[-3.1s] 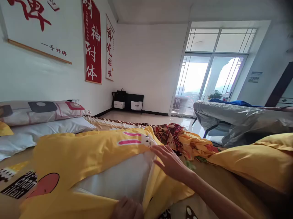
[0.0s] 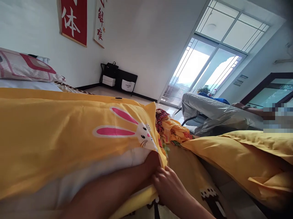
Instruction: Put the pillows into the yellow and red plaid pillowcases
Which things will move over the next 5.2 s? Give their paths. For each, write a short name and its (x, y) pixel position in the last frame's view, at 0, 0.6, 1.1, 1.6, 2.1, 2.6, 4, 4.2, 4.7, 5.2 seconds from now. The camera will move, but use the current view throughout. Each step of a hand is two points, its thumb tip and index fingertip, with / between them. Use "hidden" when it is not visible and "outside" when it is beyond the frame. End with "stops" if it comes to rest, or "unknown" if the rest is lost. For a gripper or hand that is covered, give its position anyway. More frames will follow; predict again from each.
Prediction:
yellow bunny-print pillowcase: (87, 137) (85, 138) (78, 140) (87, 157) (99, 155) (107, 153) (110, 142) (108, 143) (108, 145) (109, 147)
right hand: (157, 186)/(154, 185) (165, 188)/(159, 191) (162, 179)/(158, 182) (136, 136)/(138, 137) (145, 133)/(148, 128) (146, 130)/(143, 129) (147, 136)/(147, 132) (150, 136)/(148, 134) (153, 132)/(151, 133) (149, 133)/(148, 133)

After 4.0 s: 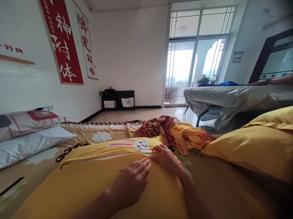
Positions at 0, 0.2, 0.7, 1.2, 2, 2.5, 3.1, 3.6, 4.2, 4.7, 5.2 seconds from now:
yellow bunny-print pillowcase: (110, 179) (108, 181) (109, 183) (110, 186) (107, 188) (101, 196) (104, 190) (109, 187) (115, 193) (117, 193) (119, 192)
left hand: (144, 179)/(153, 166) (154, 178)/(155, 164) (156, 166)/(157, 156) (155, 172)/(157, 159) (64, 168)/(65, 159) (59, 168)/(64, 167) (51, 172)/(58, 167) (52, 173)/(59, 168) (60, 170)/(66, 167) (57, 167)/(60, 169) (61, 168)/(62, 174)
right hand: (153, 157)/(153, 151) (157, 155)/(155, 153) (158, 149)/(157, 151) (154, 151)/(154, 152) (153, 153)/(155, 153) (69, 185)/(68, 187) (61, 169)/(66, 166) (58, 175)/(58, 176) (61, 171)/(63, 168) (58, 169)/(64, 165) (61, 171)/(66, 169)

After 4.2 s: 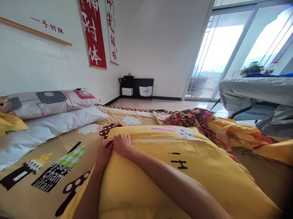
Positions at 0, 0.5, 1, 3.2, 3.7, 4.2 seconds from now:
left hand: (115, 142)/(115, 141) (113, 139)/(111, 141) (114, 141)/(114, 146) stops

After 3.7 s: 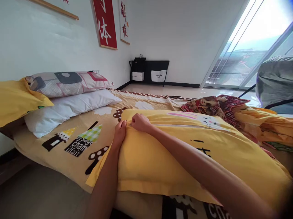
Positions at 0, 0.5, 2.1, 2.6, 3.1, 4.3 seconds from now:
yellow bunny-print pillowcase: (183, 155) (182, 152) (182, 151) (182, 153) (182, 152) (176, 154)
right hand: (133, 123)/(132, 124) (132, 122)/(131, 125) (133, 124)/(133, 125) (133, 124)/(132, 126) (142, 124)/(142, 125) (167, 125)/(169, 129)

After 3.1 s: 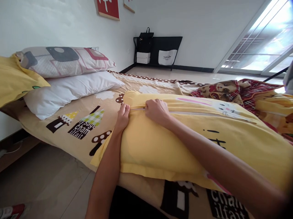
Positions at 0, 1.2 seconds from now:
yellow bunny-print pillowcase: (190, 140) (184, 142)
right hand: (147, 109)/(146, 110) (176, 111)/(178, 116)

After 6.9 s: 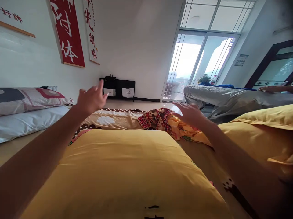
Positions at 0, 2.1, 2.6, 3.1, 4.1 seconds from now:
yellow bunny-print pillowcase: (126, 176) (123, 178) (123, 153) (126, 164) hidden
right hand: (173, 113)/(172, 103) (176, 153)/(177, 156) (178, 138)/(178, 136) (177, 138)/(177, 140) unknown

